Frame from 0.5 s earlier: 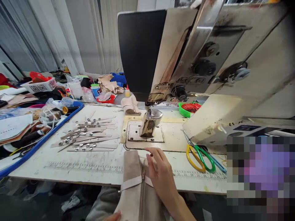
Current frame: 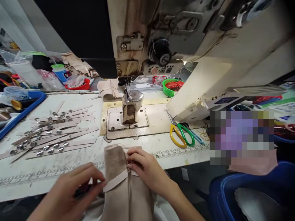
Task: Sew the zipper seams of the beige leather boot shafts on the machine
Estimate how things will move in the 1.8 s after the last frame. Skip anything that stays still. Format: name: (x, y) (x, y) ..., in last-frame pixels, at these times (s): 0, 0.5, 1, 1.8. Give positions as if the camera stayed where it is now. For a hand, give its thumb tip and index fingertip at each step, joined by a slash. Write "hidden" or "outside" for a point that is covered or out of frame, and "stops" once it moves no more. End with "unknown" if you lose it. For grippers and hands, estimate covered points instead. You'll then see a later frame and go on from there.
beige leather boot shaft with zipper: (125, 187) (129, 180) (129, 175) (129, 172)
left hand: (107, 178)/(109, 174) (124, 187)/(131, 176) (118, 182)/(129, 170) (115, 183)/(126, 172)
right hand: (129, 164)/(126, 164) (128, 151)/(129, 154) (138, 168)/(133, 168) (140, 167)/(133, 166)

